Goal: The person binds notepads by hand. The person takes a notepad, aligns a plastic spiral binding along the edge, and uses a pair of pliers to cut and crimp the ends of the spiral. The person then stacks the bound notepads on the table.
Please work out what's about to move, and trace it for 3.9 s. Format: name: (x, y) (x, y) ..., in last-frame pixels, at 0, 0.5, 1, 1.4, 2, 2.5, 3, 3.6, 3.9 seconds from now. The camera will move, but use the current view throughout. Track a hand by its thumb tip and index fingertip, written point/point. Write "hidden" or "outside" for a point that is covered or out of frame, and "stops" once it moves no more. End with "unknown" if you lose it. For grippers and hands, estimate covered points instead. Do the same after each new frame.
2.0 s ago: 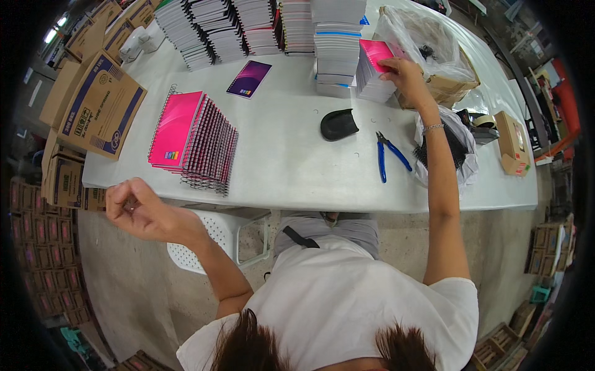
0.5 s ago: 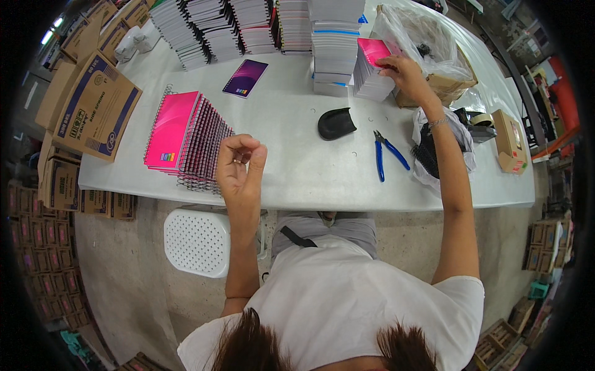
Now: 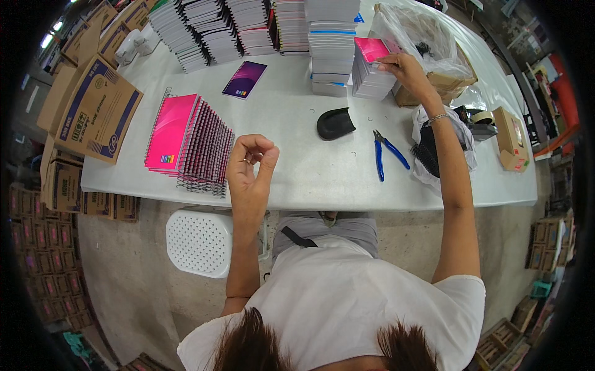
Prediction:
pink notepad: (373, 51) (374, 51) (407, 52) (333, 133) (311, 151) stops
black spiral coil: hidden hidden hidden hidden (445, 162) (440, 142) (383, 146) (374, 154) (375, 158)
left hand: (276, 151)/(269, 146) (282, 151)/(278, 147) (324, 135)/(318, 117) (321, 141)/(322, 122) (344, 164)/(324, 148) (345, 156)/(326, 145) stops
right hand: (380, 67)/(379, 60) (384, 78)/(366, 55) (417, 87)/(429, 66) (367, 166)/(360, 148) (447, 162)/(450, 156) (447, 142)/(450, 130) (364, 149)/(361, 135) (356, 155)/(350, 147) (356, 155)/(354, 148)

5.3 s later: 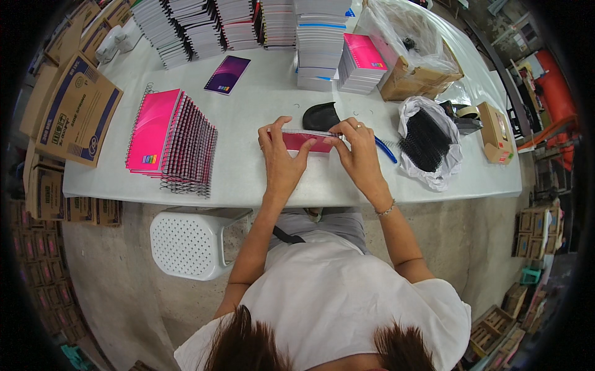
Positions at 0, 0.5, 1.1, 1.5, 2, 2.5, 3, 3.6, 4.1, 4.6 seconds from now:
pink notepad: (299, 141) (288, 142) (289, 143) (289, 144) (285, 154) (287, 156) stops
black spiral coil: (363, 139) (345, 136) (346, 134) (347, 148) (337, 169) (328, 179) (326, 174) (318, 165) (311, 162) (304, 155)
black curved rubber pad: (320, 116) (320, 116) (320, 116) (320, 116) (317, 130) (321, 160) (314, 153) (308, 143) (307, 134) (289, 142)
left hand: (313, 142)/(288, 124) (299, 141)/(275, 129) (301, 142)/(278, 131) (296, 148)/(276, 132) (298, 164)/(271, 134) (301, 166)/(269, 119) (302, 166)/(264, 111) (302, 168)/(271, 116) stops
right hand: (328, 140)/(333, 135) (317, 141)/(317, 131) (318, 139)/(319, 130) (318, 139)/(315, 127) (321, 142)/(304, 119) (326, 167)/(310, 141) (318, 168)/(301, 141) (314, 153)/(296, 134) (301, 145)/(297, 125) (299, 154)/(285, 131)

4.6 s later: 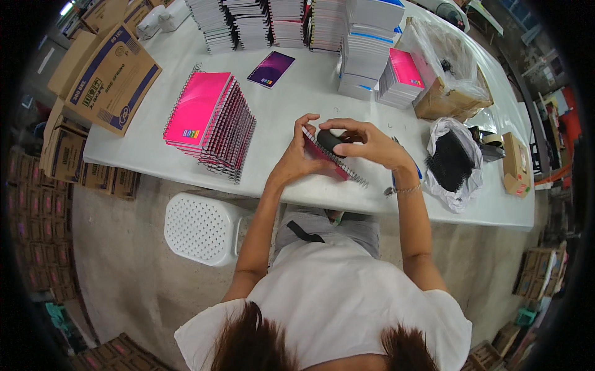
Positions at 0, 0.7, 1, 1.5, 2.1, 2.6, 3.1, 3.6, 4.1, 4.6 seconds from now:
pink notepad: (324, 156) (334, 149) (336, 149) (344, 149) (340, 146) (324, 136) (182, 64) (192, 114) (196, 122) (206, 105)
black spiral coil: (337, 160) (341, 139) (340, 134) (342, 138) (337, 135) (323, 116) (182, 31) (216, 106) (219, 115) (214, 111)
black curved rubber pad: (332, 143) (340, 129) stops
blue-handled pliers: (403, 158) (403, 158) (405, 159) (335, 176) (333, 180) (376, 166) (403, 153) stops
left hand: (333, 171)/(315, 118) (329, 142)/(312, 122) (317, 139)/(313, 133) (317, 151)/(317, 143) (316, 153)/(314, 145) (307, 138)/(297, 127) (136, 49)/(149, 31) (224, 62)/(240, 69) (231, 75)/(246, 81) (233, 68)/(246, 56)
right hand: (336, 157)/(324, 133) (369, 139)/(380, 116) (393, 167)/(406, 147) (323, 185)/(327, 158) (323, 187)/(323, 165) (370, 165)/(368, 152) (407, 154)/(407, 146) (415, 142)/(413, 138) (418, 122)/(417, 119) (405, 89)/(403, 73)

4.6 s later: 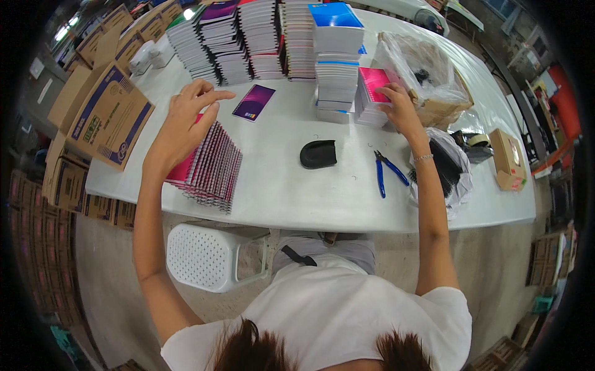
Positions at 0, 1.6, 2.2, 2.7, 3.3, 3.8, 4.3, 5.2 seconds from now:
pink notepad: (376, 84) (377, 83) (378, 84) (378, 82) (377, 85) (391, 107) (332, 177) (323, 186)
black spiral coil: hidden hidden hidden hidden hidden hidden (441, 175) (428, 157)
left hand: (211, 109)/(223, 96) (310, 208)/(315, 196) (306, 213)/(313, 200) (303, 217)/(310, 204) (303, 217)/(309, 205) (346, 168)/(344, 139) (310, 184)/(328, 168) (352, 195)/(336, 185)
right hand: (382, 105)/(378, 89) (383, 103)/(381, 93) (386, 101)/(381, 92) (391, 108)/(373, 84) (385, 106)/(374, 87) (404, 148)/(412, 132) (440, 172)/(444, 163) (445, 168)/(453, 154)

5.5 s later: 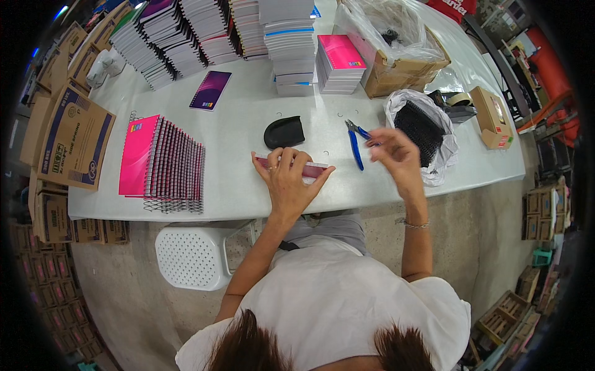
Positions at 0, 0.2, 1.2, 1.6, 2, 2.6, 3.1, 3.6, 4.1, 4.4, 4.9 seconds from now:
pink notepad: (294, 167) (294, 167) (294, 167) (294, 172) (286, 181) (285, 179) (290, 174) (290, 165) (290, 168) stops
black spiral coil: (386, 144) (358, 161) (356, 163) (357, 167) (357, 173) (357, 174) (356, 168) (351, 161) (348, 159) (345, 159) (343, 161)
left hand: (326, 170)/(308, 165) (327, 170)/(310, 164) (329, 174)/(309, 163) (325, 181)/(312, 172) (314, 195)/(314, 184) (311, 191)/(313, 184) (318, 183)/(310, 174) (315, 168)/(312, 159) (307, 167)/(306, 152) (304, 167)/(304, 152) (299, 167)/(300, 162)
right hand: (371, 152)/(372, 134) (341, 167)/(340, 156) (340, 164)/(333, 160) (343, 170)/(334, 168) (342, 185)/(334, 179) (340, 188)/(328, 183) (340, 180)/(330, 172) (330, 167)/(326, 158) (323, 164)/(321, 158) (317, 166)/(315, 160) (315, 168)/(313, 158)

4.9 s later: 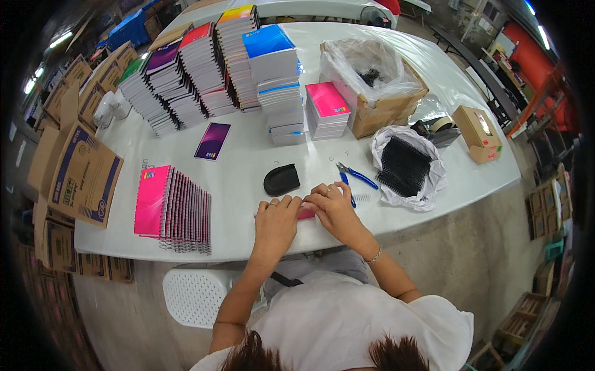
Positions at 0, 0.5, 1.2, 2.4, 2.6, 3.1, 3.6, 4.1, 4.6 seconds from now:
pink notepad: (290, 212) (306, 271) (312, 281) (316, 279) stops
black spiral coil: (335, 200) (349, 240) (322, 262) (328, 259) stops
left hand: (296, 210)/(297, 205) (314, 257)/(308, 253) (326, 271)/(321, 259) (321, 266)/(323, 259) (319, 267)/(322, 260) (320, 268)/(321, 262) stops
right hand: (310, 209)/(307, 201) (321, 255)/(319, 247) (321, 270)/(323, 266) (322, 268)/(324, 258) (320, 268)/(322, 258) stops

